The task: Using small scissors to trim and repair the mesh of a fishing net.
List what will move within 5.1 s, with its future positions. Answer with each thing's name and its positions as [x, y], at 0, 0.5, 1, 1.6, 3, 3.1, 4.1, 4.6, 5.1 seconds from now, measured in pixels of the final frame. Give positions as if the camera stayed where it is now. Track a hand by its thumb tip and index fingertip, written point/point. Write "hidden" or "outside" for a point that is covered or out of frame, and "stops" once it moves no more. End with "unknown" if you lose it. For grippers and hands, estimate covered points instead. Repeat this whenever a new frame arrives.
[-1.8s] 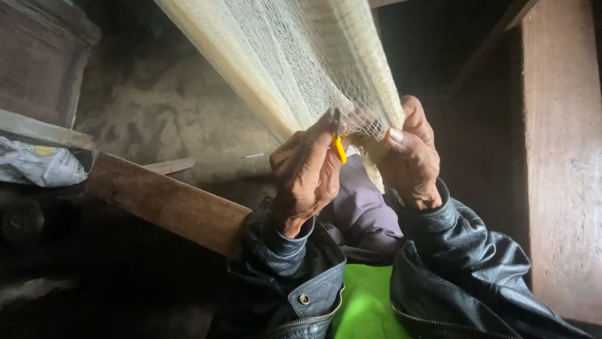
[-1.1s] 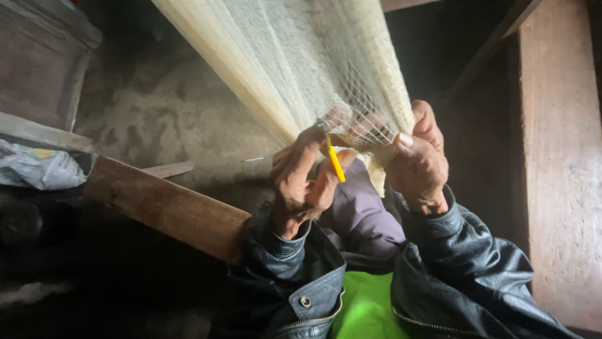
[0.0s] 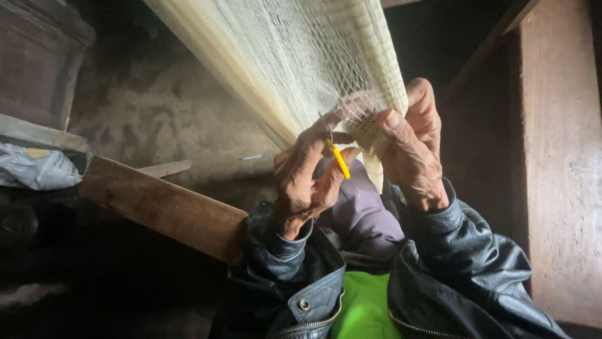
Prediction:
small yellow-handled scissors: [335, 149] [328, 155] [342, 159] [340, 154] [338, 149] [337, 150] [286, 166] [319, 145] [291, 128]
cream mesh fishing net: [306, 61] [309, 74] [311, 78] [307, 78] [304, 60] [303, 60] [308, 60] [301, 58] [301, 58]
left hand: [354, 153]/[337, 118] [350, 159]/[334, 132] [356, 162]/[338, 137] [352, 157]/[339, 130] [351, 156]/[340, 130] [354, 157]/[340, 128] [313, 174]/[298, 146] [337, 128]/[318, 122] [322, 130]/[306, 119]
right hand: [382, 113]/[394, 112] [397, 112]/[403, 113] [399, 110]/[405, 109] [397, 113]/[399, 115] [401, 114]/[399, 113] [405, 112]/[401, 112] [400, 98]/[394, 101] [394, 112]/[397, 124] [388, 114]/[388, 122]

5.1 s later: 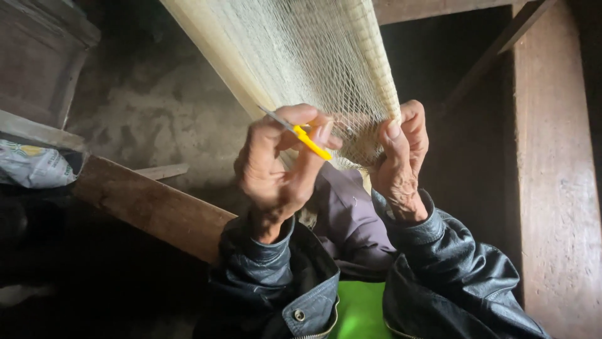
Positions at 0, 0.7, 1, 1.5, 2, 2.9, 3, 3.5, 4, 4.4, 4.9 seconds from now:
small yellow-handled scissors: [296, 131] [316, 150] [281, 166] [295, 119] [269, 129] [270, 135] [268, 135] [267, 134] [262, 134] stops
cream mesh fishing net: [309, 64] [307, 71] [315, 84] [300, 77] [286, 81] [276, 81] [274, 81] [270, 87] [277, 86] stops
left hand: [327, 134]/[312, 122] [341, 155]/[328, 141] [310, 177]/[292, 156] [327, 134]/[307, 114] [304, 132]/[282, 123] [303, 139]/[283, 126] [301, 140]/[281, 129] [295, 137]/[276, 124] [294, 136]/[272, 129] [291, 143]/[273, 126] [292, 141]/[275, 127]
right hand: [391, 122]/[390, 130] [396, 124]/[391, 125] [390, 105]/[392, 106] [375, 112]/[379, 116] [349, 109]/[367, 86] [321, 126]/[316, 119] [318, 127]/[312, 118] [305, 108]/[303, 112] [312, 116]/[308, 119] [308, 115]/[308, 121] [313, 120]/[313, 120]

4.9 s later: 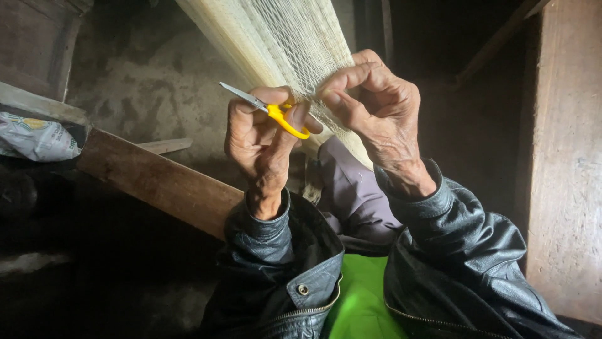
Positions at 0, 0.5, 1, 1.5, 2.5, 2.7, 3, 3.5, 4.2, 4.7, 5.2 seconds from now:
small yellow-handled scissors: [270, 110] [271, 112] [285, 110] [305, 149] [326, 162] [263, 118] [279, 93] [281, 99] [279, 96] [285, 96] [284, 94]
cream mesh fishing net: [287, 49] [299, 55] [308, 55] [310, 50] [310, 50] [307, 50] [300, 47] [300, 50] [296, 48] stops
left hand: [303, 118]/[284, 102] [304, 119]/[283, 104] [314, 121]/[299, 102] [317, 167]/[316, 161] [348, 187]/[352, 144] [232, 182]/[293, 102] [312, 107]/[284, 94] [319, 113]/[297, 98] [315, 109]/[295, 94] [319, 108]/[302, 92] [314, 110]/[297, 90]
right hand: [326, 94]/[326, 95] [340, 98]/[363, 21] [360, 88]/[372, 81] [365, 90]/[374, 78] [365, 92]/[393, 50] [366, 94]/[377, 85] [356, 101]/[350, 100] [355, 95]/[342, 84] [348, 86]/[340, 91] [338, 86]/[333, 87] [337, 87]/[335, 89]

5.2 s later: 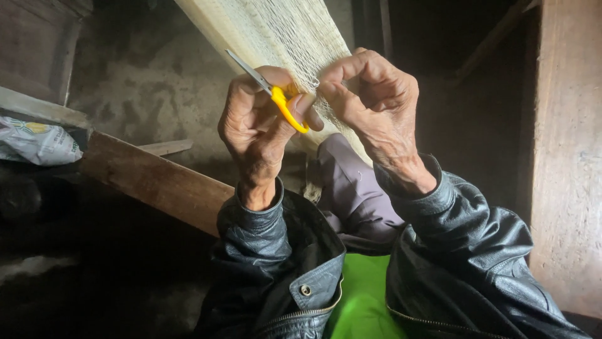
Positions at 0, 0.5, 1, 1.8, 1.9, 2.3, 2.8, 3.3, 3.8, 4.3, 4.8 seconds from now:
small yellow-handled scissors: [275, 93] [270, 91] [269, 99] [335, 168] [335, 164] [331, 155] [327, 148] [325, 145] [321, 143] stops
cream mesh fishing net: [284, 47] [294, 47] [292, 52] [295, 56] [295, 56] [295, 52] [293, 64] [293, 65] [295, 62] stops
left hand: [306, 108]/[287, 89] [300, 105]/[282, 86] [303, 113]/[282, 97] [356, 196]/[364, 155] [355, 192]/[363, 149] [349, 182]/[359, 143] [341, 178]/[353, 135] [340, 170]/[352, 133] [338, 168]/[343, 130] [337, 166]/[341, 127] [339, 163]/[339, 123]
right hand: [328, 85]/[326, 87] [341, 86]/[346, 89] [338, 99]/[344, 40] [345, 101]/[350, 96] [348, 102]/[351, 96] [350, 106]/[352, 103] [346, 103]/[352, 100] [346, 108]/[351, 97] [340, 105]/[346, 91] stops

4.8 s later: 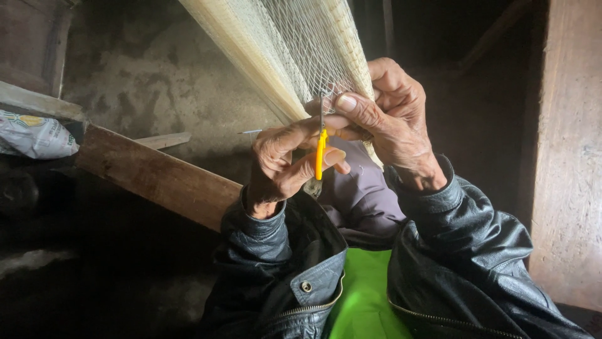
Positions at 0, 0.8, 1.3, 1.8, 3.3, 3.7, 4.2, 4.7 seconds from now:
small yellow-handled scissors: [322, 136] [285, 142] [265, 96] [250, 111] [256, 107] [250, 101] [252, 118] [290, 77]
cream mesh fishing net: [293, 53] [294, 44] [294, 48] [286, 52] [287, 51] [288, 53] [298, 51] [296, 38]
left hand: [340, 160]/[341, 119] [307, 165]/[300, 135] [296, 117]/[276, 90] [277, 151]/[256, 111] [280, 134]/[256, 106] [278, 124]/[255, 101] [279, 135]/[269, 112] [316, 90]/[300, 75]
right hand: [341, 102]/[347, 89] [347, 89]/[352, 86] [340, 94]/[345, 70] [352, 93]/[342, 100] [324, 89]/[328, 98] [329, 99]/[336, 102] [348, 95]/[355, 102] [349, 105]/[348, 108]

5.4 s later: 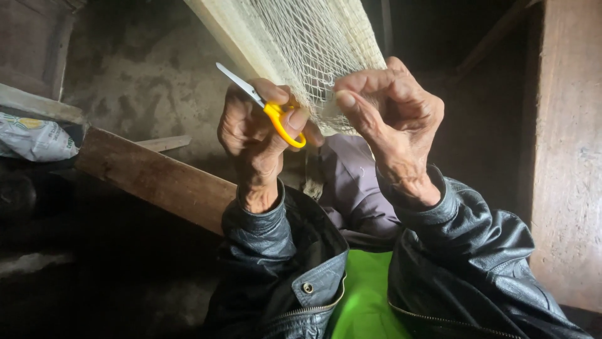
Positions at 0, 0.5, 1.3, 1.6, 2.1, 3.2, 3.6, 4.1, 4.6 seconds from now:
small yellow-handled scissors: [266, 107] [268, 101] [269, 100] [270, 106] [310, 132] [326, 115] stops
cream mesh fishing net: [303, 51] [298, 49] [301, 52] [303, 51] [307, 46] [312, 39] stops
left hand: [297, 122]/[277, 105] [298, 117]/[282, 99] [304, 114]/[286, 99] [293, 135]/[288, 105] [316, 139]/[333, 112] [325, 123]/[349, 101] [332, 127]/[351, 104] [334, 128]/[350, 102] [336, 131]/[351, 110]
right hand: [344, 94]/[343, 100] [336, 82]/[341, 84] [337, 83]/[344, 85] [342, 85]/[350, 87] [352, 90]/[364, 90] [366, 89]/[373, 89] stops

